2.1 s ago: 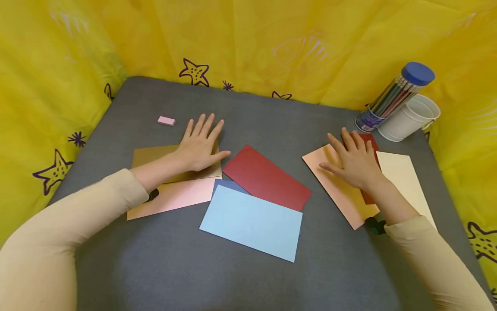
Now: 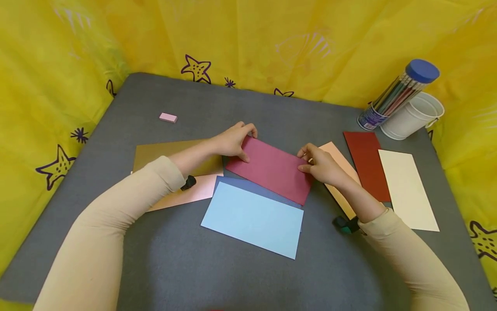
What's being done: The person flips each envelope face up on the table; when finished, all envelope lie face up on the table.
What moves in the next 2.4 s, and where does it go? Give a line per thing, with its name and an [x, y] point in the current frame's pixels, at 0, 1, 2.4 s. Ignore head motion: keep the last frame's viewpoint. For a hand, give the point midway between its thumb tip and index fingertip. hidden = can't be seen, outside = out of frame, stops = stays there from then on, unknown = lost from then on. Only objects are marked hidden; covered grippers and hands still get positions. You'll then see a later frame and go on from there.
dark red envelope: [270, 170] [277, 135] [268, 100]
left hand: [250, 149] [234, 124] [230, 95]
right hand: [297, 162] [313, 144] [302, 110]

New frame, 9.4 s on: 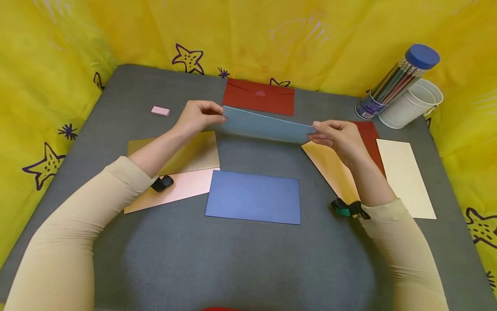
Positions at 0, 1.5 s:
light blue envelope: [266, 126] [260, 101]
left hand: [223, 115] [219, 97]
right hand: [312, 125] [296, 111]

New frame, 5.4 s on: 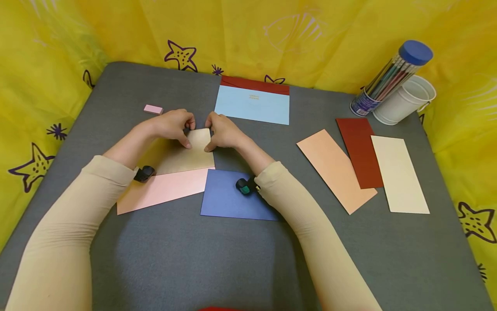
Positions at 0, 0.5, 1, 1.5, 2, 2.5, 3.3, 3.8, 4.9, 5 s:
gold envelope: [171, 154] [179, 147] [203, 137] [230, 136] [247, 127] [253, 119] [257, 106] [256, 103] [253, 114] [253, 115]
left hand: [187, 138] [192, 130] [187, 121] [196, 121] [202, 121] [207, 113] [208, 100] [207, 98] [210, 108] [210, 108]
right hand: [202, 138] [210, 128] [237, 119] [264, 119] [282, 117] [289, 115] [295, 104] [298, 100] [288, 116] [287, 116]

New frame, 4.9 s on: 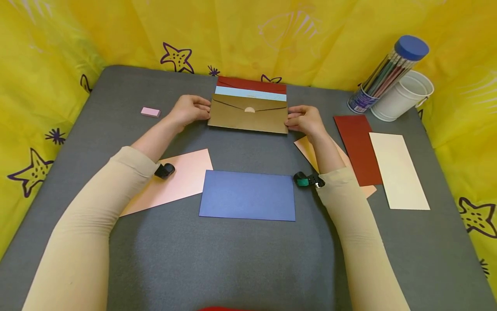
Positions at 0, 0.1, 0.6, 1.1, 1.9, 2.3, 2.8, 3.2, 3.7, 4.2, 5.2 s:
peach envelope: [308, 152] [308, 152] [308, 152] [308, 152] [308, 152] [308, 152] [308, 152] [332, 166] [332, 164] [330, 163] [305, 149]
left hand: [206, 109] [207, 110] [208, 108] [208, 108] [223, 104] [271, 119] [307, 134] [308, 140] [306, 145] [301, 139] [281, 124]
right hand: [285, 115] [284, 115] [282, 116] [281, 116] [291, 113] [310, 119] [321, 126] [324, 131] [323, 134] [321, 133] [304, 124]

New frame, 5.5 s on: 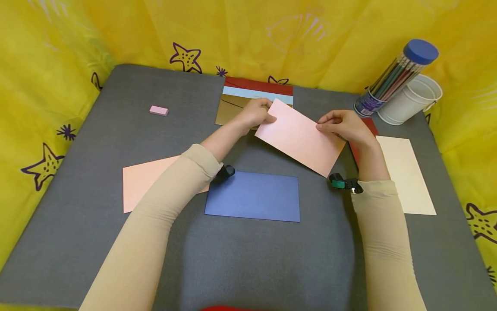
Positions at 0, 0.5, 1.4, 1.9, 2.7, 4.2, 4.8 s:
peach envelope: [300, 137] [290, 117] [276, 108] [266, 109] [253, 123] [252, 129] [252, 129]
left hand: [273, 114] [257, 100] [232, 101] [219, 101] [210, 119] [211, 121] [200, 131]
right hand: [317, 124] [325, 120] [318, 110] [309, 107] [292, 120] [287, 128] [267, 126]

